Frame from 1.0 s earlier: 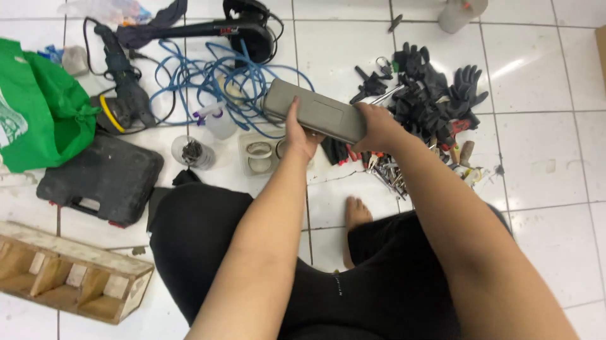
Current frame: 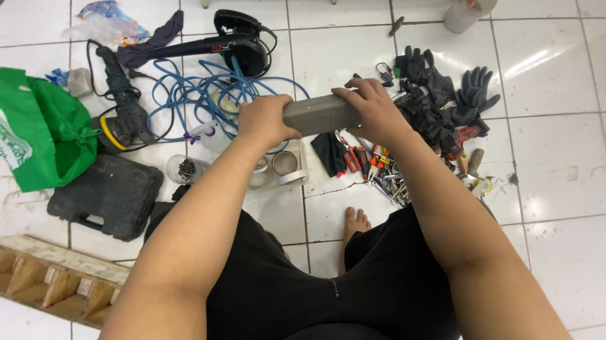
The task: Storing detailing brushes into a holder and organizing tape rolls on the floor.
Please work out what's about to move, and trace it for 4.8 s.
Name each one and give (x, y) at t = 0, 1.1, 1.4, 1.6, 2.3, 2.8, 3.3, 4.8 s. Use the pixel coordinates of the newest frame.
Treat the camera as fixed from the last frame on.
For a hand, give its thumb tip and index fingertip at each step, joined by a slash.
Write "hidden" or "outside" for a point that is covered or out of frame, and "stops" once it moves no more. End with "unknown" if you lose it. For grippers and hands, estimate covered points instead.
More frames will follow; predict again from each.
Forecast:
long grey plastic case: (320, 113) (336, 102) (349, 96) (360, 92) (366, 92) (364, 92) (358, 98) (327, 110)
left hand: (300, 137)/(292, 104) (348, 129)/(320, 117) (329, 141)/(306, 98) (323, 136)/(313, 89) (323, 124)/(311, 105) (318, 122)/(307, 102) (312, 117)/(321, 108) (339, 118)/(316, 81)
right hand: (352, 130)/(336, 91) (340, 99)/(355, 82) (360, 85)/(359, 85) (392, 77)/(379, 76) (393, 69)/(389, 78) (389, 75)/(383, 81) (384, 76)/(391, 92) (361, 93)/(346, 93)

